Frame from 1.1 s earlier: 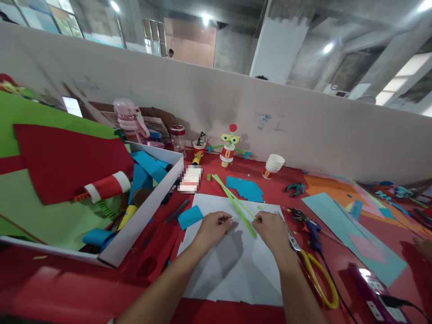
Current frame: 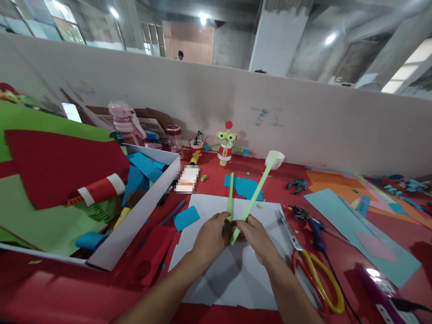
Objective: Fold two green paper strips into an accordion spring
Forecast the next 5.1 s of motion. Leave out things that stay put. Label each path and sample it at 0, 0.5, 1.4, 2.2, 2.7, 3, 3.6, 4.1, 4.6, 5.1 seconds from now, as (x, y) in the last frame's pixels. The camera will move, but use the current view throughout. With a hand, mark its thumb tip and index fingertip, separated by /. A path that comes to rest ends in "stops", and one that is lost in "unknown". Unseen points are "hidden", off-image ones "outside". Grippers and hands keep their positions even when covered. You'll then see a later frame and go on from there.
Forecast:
green paper strip: (231, 203) (229, 211) (186, 194) (167, 201) (186, 193) (186, 185) stops
green paper strip: (254, 199) (253, 193) (262, 186) (236, 210) stops
blue hot glue gun: (313, 224) (313, 224) (313, 224) (312, 226) (318, 217) (265, 232) (243, 231) (241, 230) stops
left hand: (224, 230)/(232, 216) (225, 239)/(226, 213) (233, 224)/(226, 222) (228, 220)/(233, 218) (223, 224)/(223, 222) (216, 223)/(218, 222) stops
right hand: (236, 223)/(231, 220) (234, 222)/(232, 221) (238, 214)/(238, 216) (308, 231)/(317, 227) (307, 238)/(309, 229) (261, 241)/(258, 244) (242, 238)/(243, 240) (239, 236)/(241, 237) (238, 234)/(241, 234) (239, 234)/(242, 231)

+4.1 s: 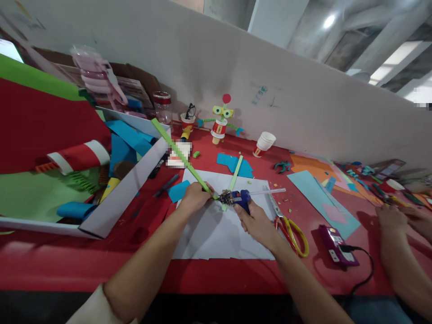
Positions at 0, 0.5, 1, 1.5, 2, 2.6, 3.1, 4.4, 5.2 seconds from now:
green paper strip: (184, 159) (186, 160) (185, 159) (183, 158) (135, 163) (149, 166) (168, 155) (184, 155) (189, 160)
green paper strip: (235, 177) (235, 177) (235, 177) (235, 177) (235, 177) (240, 175) (308, 132) (262, 152) (266, 145)
blue hot glue gun: (238, 198) (239, 197) (239, 197) (264, 189) (282, 194) (302, 200) stops
left hand: (212, 195)/(214, 194) (213, 195)/(215, 194) (212, 195)/(214, 194) (213, 194)/(215, 193) (211, 180)/(211, 179) (213, 180)/(212, 180) (226, 169)/(222, 171) (231, 180)/(227, 180) (233, 187)/(227, 181)
right hand: (236, 204)/(236, 205) (235, 202)/(236, 203) (236, 202)/(236, 201) (261, 192)/(260, 202) unknown

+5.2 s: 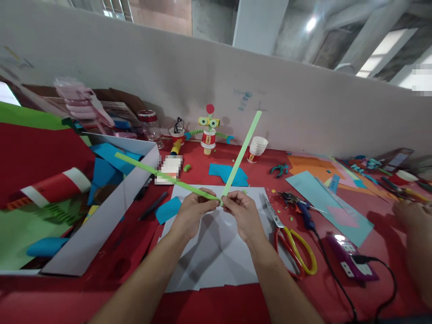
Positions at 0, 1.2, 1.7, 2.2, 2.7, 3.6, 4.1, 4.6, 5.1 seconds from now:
green paper strip: (169, 178) (162, 185) (169, 185) (168, 185) (170, 184) (163, 182) (140, 195) (266, 274) (281, 175)
green paper strip: (242, 156) (239, 158) (240, 156) (239, 150) (240, 152) (241, 157) (242, 153) (223, 134) (177, 143)
left hand: (220, 202)/(214, 196) (223, 202)/(222, 201) (223, 200)/(221, 199) (223, 201)/(222, 199) (223, 201)/(222, 201) (223, 203)/(221, 201) (223, 204)/(221, 199) (224, 205)/(219, 200) (217, 198)/(214, 195)
right hand: (223, 197)/(226, 199) (231, 199)/(226, 202) (233, 201)/(229, 201) (227, 202)/(225, 201) (226, 202)/(223, 203) (225, 202)/(224, 204) (228, 201)/(228, 204) (223, 205)/(220, 205) (217, 199)/(215, 199)

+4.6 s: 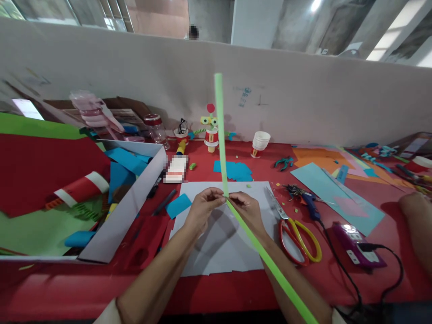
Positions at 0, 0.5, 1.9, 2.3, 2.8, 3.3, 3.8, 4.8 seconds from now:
green paper strip: (269, 261) (280, 168) (242, 157) (241, 145) (243, 154) (244, 152) (240, 153) (227, 143)
green paper strip: (221, 133) (181, 144) (180, 174) (168, 181) (173, 177) (177, 178) (161, 185) (325, 255)
left hand: (227, 200)/(223, 195) (220, 193)/(218, 191) (223, 194)/(222, 190) (224, 194)/(222, 190) (227, 196)/(223, 193) stops
right hand: (226, 199)/(224, 200) (220, 194)/(219, 195) (227, 189)/(224, 193) (228, 190)/(225, 194) (230, 192)/(227, 196) (229, 194)/(227, 195) (228, 196)/(228, 196) (225, 200)/(221, 194)

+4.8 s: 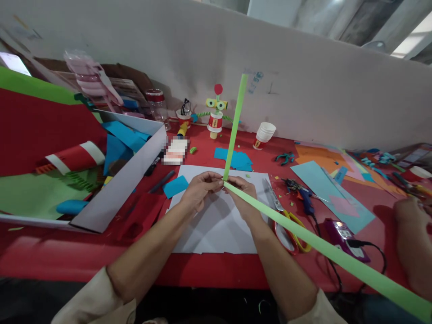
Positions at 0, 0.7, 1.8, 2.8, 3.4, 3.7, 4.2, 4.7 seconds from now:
green paper strip: (235, 126) (218, 132) (197, 150) (178, 155) (174, 158) (176, 161) (178, 167) (172, 169)
green paper strip: (321, 246) (302, 184) (262, 141) (264, 130) (254, 130) stops
left hand: (225, 182)/(221, 178) (225, 179)/(222, 174) (226, 181)/(219, 174) (226, 182)/(223, 182) (227, 180)/(226, 180) (227, 181)/(227, 183) stops
right hand: (225, 185)/(221, 178) (227, 180)/(224, 180) (232, 176)/(229, 182) (227, 182)/(225, 182) (229, 179)/(227, 181) stops

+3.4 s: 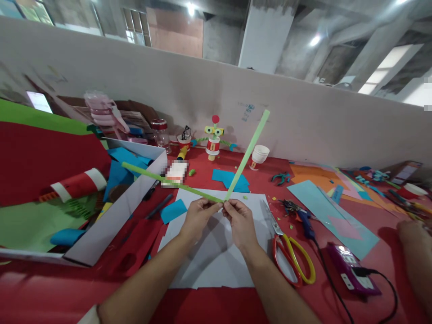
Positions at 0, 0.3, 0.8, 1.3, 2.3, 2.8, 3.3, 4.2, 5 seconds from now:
green paper strip: (173, 184) (174, 186) (176, 192) (170, 194) (175, 188) (175, 191) (171, 184) (265, 245) (273, 205)
green paper strip: (247, 156) (246, 156) (246, 156) (247, 157) (244, 161) (240, 160) (244, 162) (233, 158) (233, 156)

